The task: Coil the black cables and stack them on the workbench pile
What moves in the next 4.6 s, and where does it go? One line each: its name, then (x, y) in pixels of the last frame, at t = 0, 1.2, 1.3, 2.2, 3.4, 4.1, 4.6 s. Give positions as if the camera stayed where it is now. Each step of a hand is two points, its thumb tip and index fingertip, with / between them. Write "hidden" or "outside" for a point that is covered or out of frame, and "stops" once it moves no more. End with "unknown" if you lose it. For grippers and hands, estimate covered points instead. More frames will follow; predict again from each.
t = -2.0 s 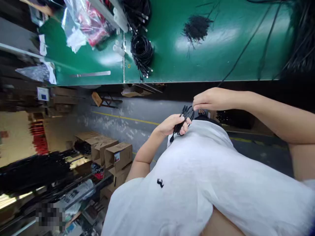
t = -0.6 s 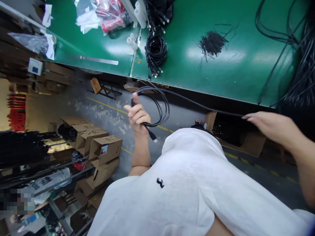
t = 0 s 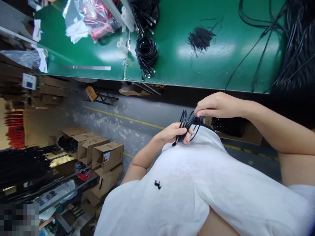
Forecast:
black USB cable: (188, 125) (170, 120) (169, 120) (179, 121) (164, 108) (167, 69) (172, 66)
left hand: (187, 129)/(192, 133) (147, 113)/(155, 117) (147, 113)/(154, 113) (187, 127)/(187, 132) (154, 104)/(155, 111) (166, 64)/(166, 76) (172, 63)/(176, 76)
right hand: (194, 115)/(193, 118) (221, 97)/(222, 98) (219, 100)/(219, 101) (187, 125)/(190, 124) (172, 101)/(173, 107) (197, 75)/(198, 76) (215, 21)/(220, 24)

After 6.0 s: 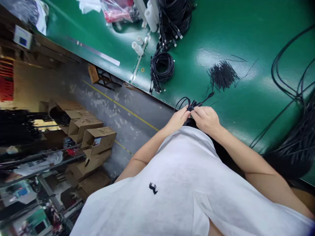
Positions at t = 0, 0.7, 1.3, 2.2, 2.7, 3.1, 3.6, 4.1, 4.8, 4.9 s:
black USB cable: (190, 107) (181, 125) (182, 108) (178, 100) (184, 108) (179, 98) (176, 102) (194, 104) (189, 100) (185, 99)
left hand: (190, 111)/(193, 110) (185, 116)/(181, 120) (183, 110)/(195, 98) (189, 110)/(186, 104) (186, 111)/(182, 107) (185, 107)/(182, 100) (190, 111)/(190, 105) (191, 109)/(192, 109) (172, 97)/(178, 98) (171, 96)/(178, 95)
right hand: (192, 114)/(189, 114) (184, 119)/(179, 114) (190, 107)/(193, 108) (189, 104)/(194, 105) (186, 104)/(189, 106) (186, 103)/(190, 106) (191, 108)/(193, 109) (190, 110)/(193, 117) (195, 91)/(195, 92) (190, 88)/(190, 92)

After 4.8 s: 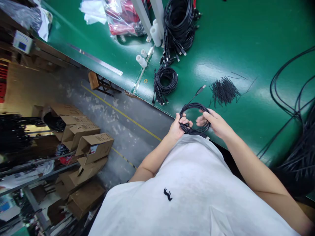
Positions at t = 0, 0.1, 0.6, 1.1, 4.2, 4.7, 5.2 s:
black USB cable: (195, 119) (192, 117) (167, 78) stops
black USB cable: hidden hidden hidden hidden hidden (167, 171) (174, 190)
left hand: (177, 113)/(184, 115) (176, 112)/(183, 112) (157, 72)/(157, 70) (157, 82)/(152, 74) unknown
right hand: (203, 112)/(201, 111) (197, 107)/(196, 110) (172, 72)/(174, 74) (178, 87)/(179, 84) unknown

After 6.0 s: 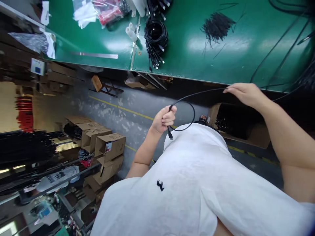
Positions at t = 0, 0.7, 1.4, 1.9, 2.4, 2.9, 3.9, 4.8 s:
black USB cable: (183, 115) (197, 113) (177, 109) (194, 119) (179, 112) (175, 115) (197, 121) (190, 121)
left hand: (170, 105)/(176, 109) (196, 112)/(196, 120) (169, 99)/(175, 94) (190, 111)/(194, 119) (192, 113)/(192, 116) (167, 106)/(174, 108) (199, 125)/(197, 129) (203, 128)/(202, 129)
right hand: (227, 92)/(222, 96) (210, 109)/(207, 112) (234, 117)/(231, 121) (219, 101)/(217, 107) (203, 132)/(203, 133) (237, 107)/(238, 107) (220, 111)/(212, 113) (208, 125)/(209, 128)

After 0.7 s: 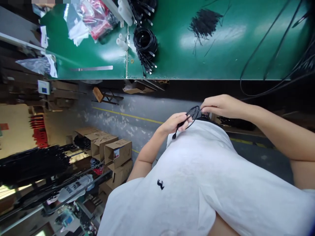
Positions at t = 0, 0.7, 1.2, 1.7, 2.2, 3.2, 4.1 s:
black USB cable: (191, 115) (172, 113) (188, 121) (173, 117) (171, 119) (191, 124) (184, 125)
left hand: (188, 115)/(191, 122) (162, 105)/(168, 100) (184, 114)/(188, 122) (184, 116)/(186, 118) (161, 112)/(167, 113) (192, 128)/(192, 131) (196, 130)/(198, 130)
right hand: (202, 110)/(201, 112) (230, 114)/(228, 118) (211, 100)/(211, 105) (198, 133)/(200, 133) (233, 103)/(233, 102) (210, 112)/(204, 114) (202, 127)/(204, 129)

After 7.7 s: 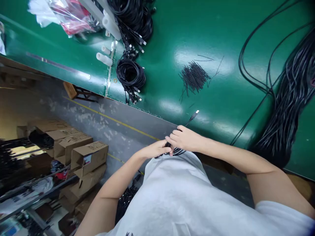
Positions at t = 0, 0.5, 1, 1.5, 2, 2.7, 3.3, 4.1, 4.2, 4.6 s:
black USB cable: (176, 146) (169, 122) (170, 119) (159, 127) (150, 145) (151, 142) (147, 130) (156, 121) (158, 123) (164, 107)
black twist tie: (193, 105) (195, 102) (181, 129) hidden hidden hidden hidden hidden hidden hidden
left hand: (175, 148)/(172, 151) (165, 120)/(164, 127) (165, 121)/(170, 126) (157, 133)/(160, 133) (152, 139)/(157, 137) (151, 137)/(157, 125) (150, 134)/(154, 116) (156, 128)/(155, 121) (156, 132)/(156, 125) (169, 136)/(171, 127)
right hand: (172, 140)/(168, 138) (198, 99)/(198, 98) (182, 129)/(183, 129) (160, 133)/(161, 134) (148, 142)/(152, 137) (152, 134)/(157, 131) (149, 127)/(154, 123) (156, 126)/(160, 124) (153, 132)/(158, 131) (161, 119)/(164, 118)

